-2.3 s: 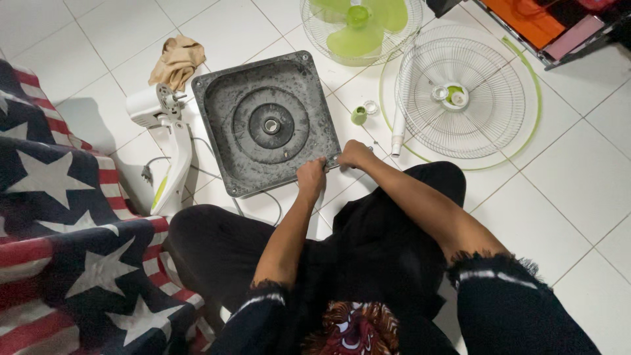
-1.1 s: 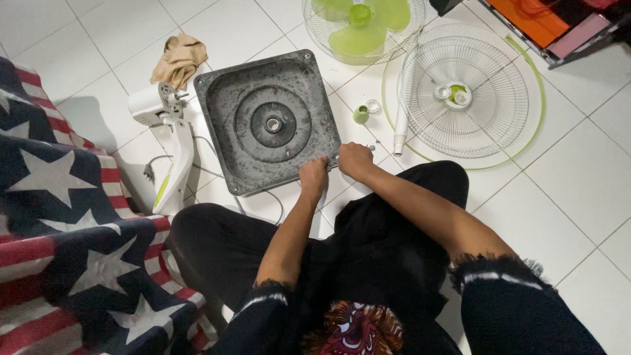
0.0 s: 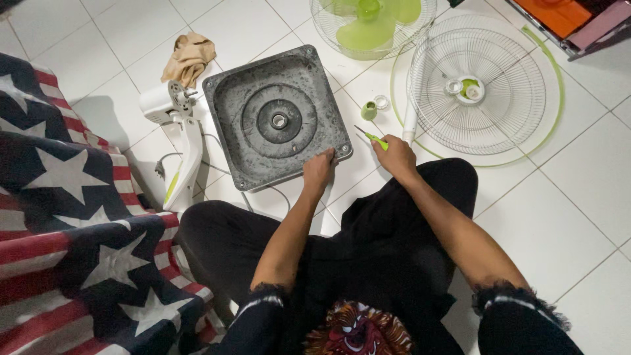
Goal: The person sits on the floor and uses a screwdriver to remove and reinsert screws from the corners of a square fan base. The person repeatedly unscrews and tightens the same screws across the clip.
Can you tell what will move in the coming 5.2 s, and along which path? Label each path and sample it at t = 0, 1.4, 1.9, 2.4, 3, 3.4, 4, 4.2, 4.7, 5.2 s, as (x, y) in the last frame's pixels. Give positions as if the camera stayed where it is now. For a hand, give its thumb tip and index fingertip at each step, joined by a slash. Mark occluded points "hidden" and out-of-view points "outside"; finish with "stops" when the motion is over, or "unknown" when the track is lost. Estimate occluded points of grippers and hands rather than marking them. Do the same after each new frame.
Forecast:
green-handled screwdriver: (373, 138) (384, 134) (369, 141) (349, 139) (376, 123) (389, 129) (380, 137) (381, 137) (378, 139) (374, 126)
small metal screw: hidden hidden hidden (381, 146) (381, 146) (381, 146) hidden hidden hidden (364, 135)
small round washer: hidden hidden hidden (381, 146) (381, 146) (381, 146) hidden hidden hidden (364, 135)
left hand: (337, 159)/(332, 154) (296, 172)/(296, 171) (309, 166)/(304, 150) (290, 176)/(296, 163) (296, 163)/(301, 150) (301, 158)/(305, 144) (302, 158)/(306, 145) (302, 159)/(306, 147) (313, 160)/(313, 148) (341, 148)/(341, 135)
right hand: (372, 142)/(381, 142) (380, 145)/(386, 148) (366, 154)/(370, 156) (345, 152)/(358, 151) (371, 138)/(379, 137) (388, 139)/(393, 140) (380, 148)/(386, 148) (378, 148)/(386, 147) (377, 149)/(384, 147) (368, 136)/(370, 145)

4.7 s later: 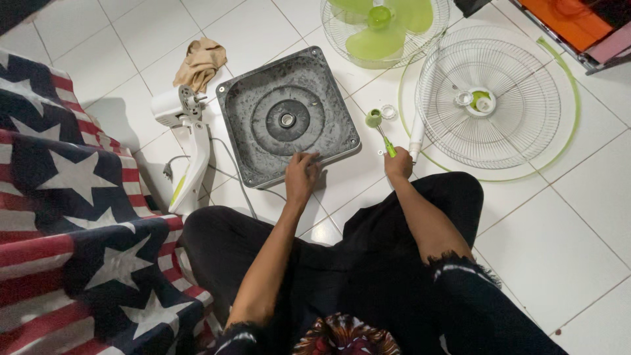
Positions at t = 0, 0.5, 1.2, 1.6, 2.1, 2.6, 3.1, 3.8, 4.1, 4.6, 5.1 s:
green-handled screwdriver: (386, 143) (379, 132) (355, 135) (350, 154) (355, 162) (384, 142) (361, 124) (359, 124) (360, 124) (366, 124) (357, 152)
small metal screw: hidden (368, 142) (344, 153) (336, 165) (339, 177) hidden hidden hidden hidden hidden (311, 138)
small round washer: hidden (368, 142) (347, 155) (339, 169) hidden hidden hidden (352, 140) stops
left hand: (317, 165)/(317, 153) (344, 154)/(345, 141) (344, 159)/(344, 146) (334, 172)/(333, 162) (337, 184)/(338, 176) (320, 166)/(317, 161) (317, 163)/(316, 159) (320, 163)/(316, 160) (319, 162)/(316, 159) (318, 160)/(316, 157) (306, 139)/(308, 131)
right hand: (385, 153)/(392, 151) (373, 142)/(374, 151) (353, 154)/(348, 160) (347, 166)/(342, 174) (345, 177)/(344, 180) (367, 153)/(368, 156) (356, 137)/(361, 138) (358, 134)/(366, 136) (355, 139)/(364, 139) (359, 133)/(370, 139) (360, 164)/(362, 151)

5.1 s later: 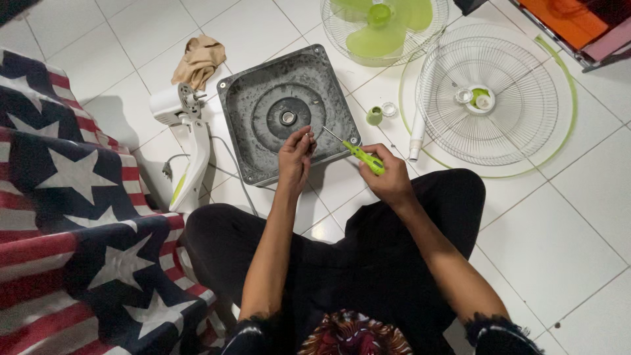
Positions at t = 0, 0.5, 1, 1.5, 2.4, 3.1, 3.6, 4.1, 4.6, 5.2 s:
green-handled screwdriver: (357, 152) (345, 159) (350, 159) (354, 158) (386, 143) (380, 144) (377, 149) (371, 154) stops
small metal screw: (311, 137) (309, 137) (314, 139) (320, 141) (356, 131) (355, 141) (355, 148) (353, 151) stops
left hand: (305, 138)/(308, 130) (303, 138)/(308, 128) (308, 140)/(310, 129) (315, 143)/(313, 127) (342, 163)/(340, 138) (342, 168)/(345, 145) (339, 176)/(344, 155) (335, 172)/(343, 154) stops
right hand: (360, 164)/(362, 150) (350, 171)/(350, 156) (353, 170)/(353, 159) (362, 170)/(360, 154) (386, 149)/(390, 138) (383, 148)/(385, 141) (379, 154)/(383, 146) (372, 158)/(377, 152) stops

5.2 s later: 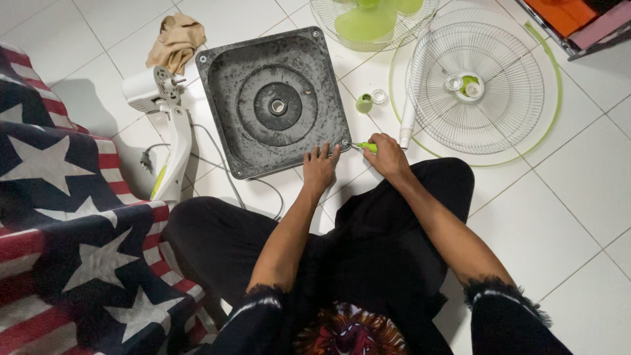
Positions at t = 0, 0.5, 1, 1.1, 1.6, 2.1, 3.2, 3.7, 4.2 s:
green-handled screwdriver: (366, 146) (364, 146) (359, 141) (360, 138) (350, 138) (354, 139) stops
right hand: (366, 150)/(372, 144) (363, 149)/(370, 147) (357, 135)/(363, 138) (358, 134)/(363, 139) (354, 134)/(354, 131) (354, 147)/(363, 117) (345, 147)/(367, 124) (355, 132)/(368, 132) (349, 136)/(363, 137)

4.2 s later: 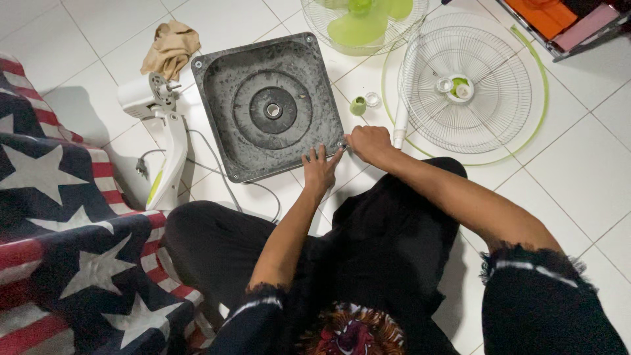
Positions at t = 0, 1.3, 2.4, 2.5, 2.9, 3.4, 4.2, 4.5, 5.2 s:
right hand: (345, 138)/(359, 138) (354, 148)/(355, 133) (354, 142)/(351, 132) (346, 143)/(354, 134) (352, 140)/(351, 136) (346, 144)/(363, 124) (347, 147)/(346, 137) (353, 135)/(362, 144) (343, 150)/(355, 138)

